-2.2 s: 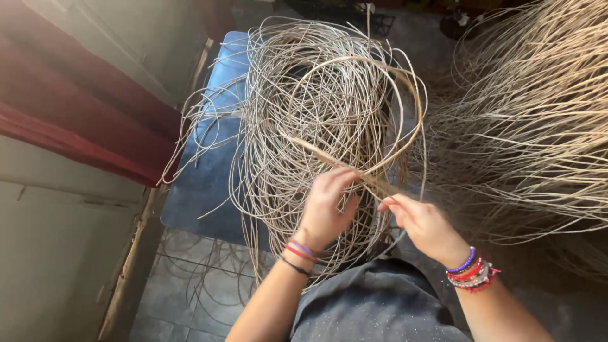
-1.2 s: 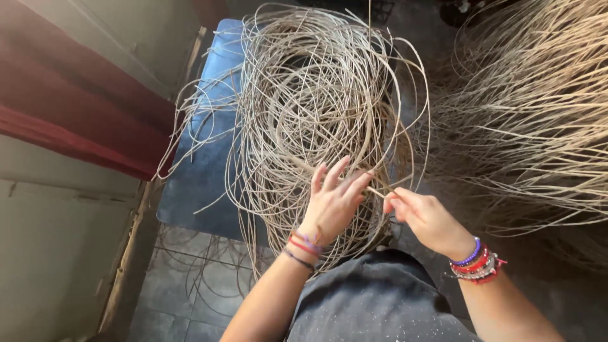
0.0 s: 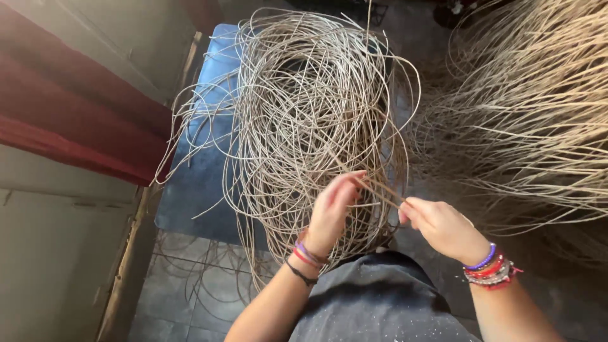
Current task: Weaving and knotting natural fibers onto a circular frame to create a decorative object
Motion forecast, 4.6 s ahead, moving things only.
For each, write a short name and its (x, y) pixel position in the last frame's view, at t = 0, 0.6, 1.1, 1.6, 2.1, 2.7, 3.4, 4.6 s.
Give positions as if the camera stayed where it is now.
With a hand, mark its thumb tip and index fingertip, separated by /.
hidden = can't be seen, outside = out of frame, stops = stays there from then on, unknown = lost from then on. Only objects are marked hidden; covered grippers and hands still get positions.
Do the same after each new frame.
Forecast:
long tan fiber strand: (382, 193) (419, 213) (534, 254) outside outside outside outside outside
left hand: (352, 186)/(363, 180) (431, 215)/(445, 217) (503, 195)/(517, 201) outside outside outside outside outside
right hand: (404, 208)/(407, 222) (426, 240)/(414, 258) (563, 300)/(551, 294) outside outside outside outside outside

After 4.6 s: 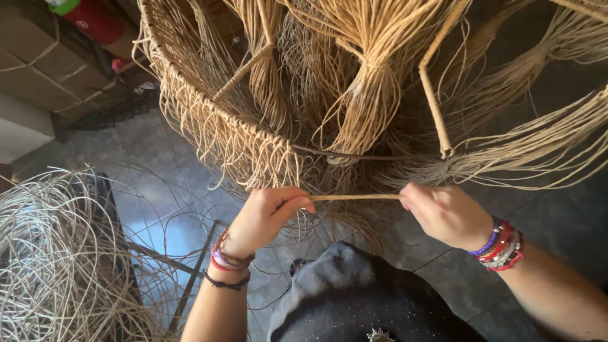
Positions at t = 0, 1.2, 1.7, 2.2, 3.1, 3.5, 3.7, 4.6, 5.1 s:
long tan fiber strand: (356, 198) (377, 179) (390, 171) (376, 174) (370, 178) (367, 177) (364, 174) (352, 171) (340, 161)
left hand: (308, 200)/(314, 208) (380, 238)/(368, 237) (394, 155)/(380, 139) (367, 226)/(365, 221) (366, 232)/(365, 240) (352, 233)/(345, 239) (378, 213)/(375, 214) (357, 204)/(354, 209) (319, 190)/(342, 172)
right hand: (409, 203)/(409, 207) (384, 209)/(371, 199) (398, 184)/(393, 178) (379, 195)/(383, 192) (387, 189)/(381, 181) (381, 190)/(376, 181) (378, 191)/(372, 183) (360, 191)/(356, 185) (348, 194)/(343, 187)

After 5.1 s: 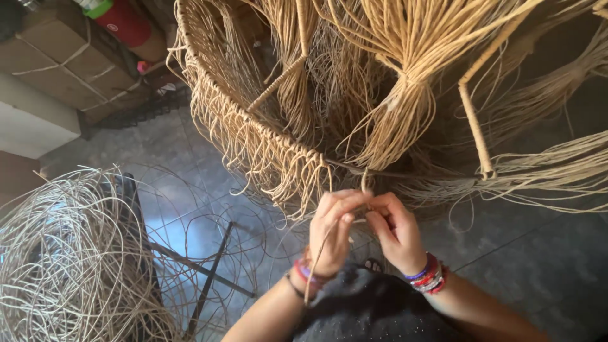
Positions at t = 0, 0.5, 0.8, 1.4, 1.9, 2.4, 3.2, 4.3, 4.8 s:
long tan fiber strand: (366, 181) (361, 193) (357, 194) (347, 189) (329, 183) (302, 232) hidden hidden hidden
left hand: (347, 212)/(370, 194) (315, 121)/(324, 152) (304, 103)/(317, 137) (310, 201)/(323, 234) (317, 211)/(326, 230) (275, 245)/(297, 240) outside (45, 330)/(46, 324) outside/(14, 302)
right hand: (371, 213)/(367, 205) (371, 212)/(360, 208) (367, 217)/(357, 220) (363, 223)/(362, 214) (343, 183)/(381, 192) (340, 225)/(328, 199) outside (96, 276)/(80, 273) (2, 336)/(6, 338)

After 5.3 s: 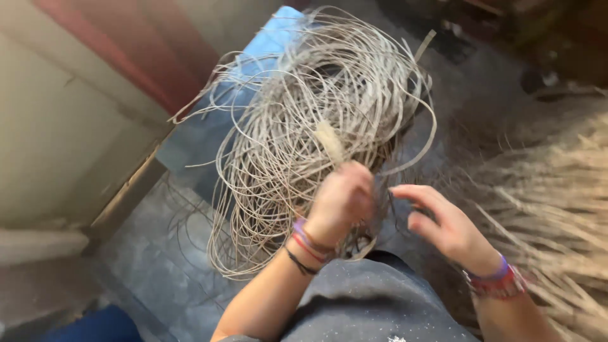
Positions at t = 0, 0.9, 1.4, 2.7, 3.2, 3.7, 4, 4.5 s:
long tan fiber strand: (337, 157) (406, 269) (452, 299) outside outside outside outside outside
left hand: (338, 186)/(341, 185) (381, 220)/(403, 235) (436, 253)/(456, 267) outside outside outside outside outside
right hand: (408, 220)/(392, 197) (440, 313)/(429, 321) (473, 341)/outside outside outside outside outside outside

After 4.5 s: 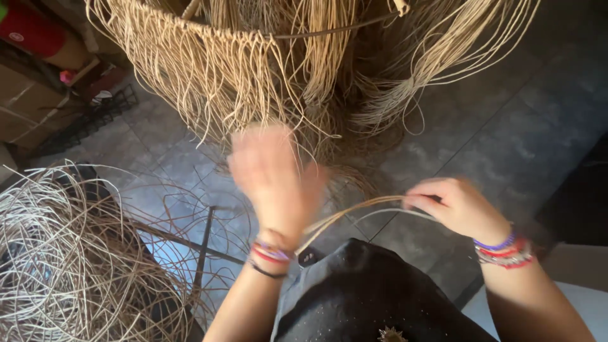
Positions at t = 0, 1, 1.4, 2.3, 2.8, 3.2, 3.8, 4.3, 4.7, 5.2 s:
long tan fiber strand: (366, 204) (369, 178) (356, 189) (345, 127) (346, 100) (355, 80) (353, 96) (349, 51) (349, 43) (344, 54)
left hand: (325, 175)/(284, 138) (308, 200)/(311, 196) (344, 200)/(339, 199) (348, 144)/(331, 100) (294, 112)/(293, 114) (296, 99)/(294, 82) (335, 70)/(321, 45) (355, 55)/(351, 62) (339, 39)/(332, 32) (333, 103)/(339, 105)
right hand: (409, 200)/(405, 209) (418, 180)/(417, 194) (374, 190)/(364, 189) (358, 127)/(358, 130) (400, 89)/(400, 98) (393, 62)/(384, 59) (333, 33)/(330, 24) (358, 95)/(357, 78) (362, 57)/(357, 54) (349, 67)/(351, 63)

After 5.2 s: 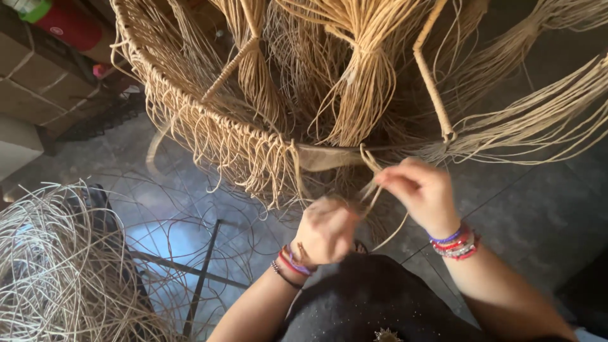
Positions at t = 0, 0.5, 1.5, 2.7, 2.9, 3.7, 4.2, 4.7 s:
long tan fiber strand: (371, 166) (366, 166) (360, 166) (348, 162) (347, 164) (327, 160) (324, 160) (321, 165)
left hand: (350, 221)/(357, 219) (372, 218)/(369, 233) (370, 216)/(367, 224) (354, 214)/(358, 218) (332, 223)/(329, 212) (249, 90)/(273, 134) (237, 76)/(265, 112) (295, 203)/(319, 228)
right hand: (374, 182)/(377, 176) (381, 174)/(373, 165) (374, 174)/(369, 166) (363, 177)/(359, 169) (354, 181)/(351, 179) (344, 176)/(339, 171) (341, 192)/(332, 197) (330, 215)/(326, 201)

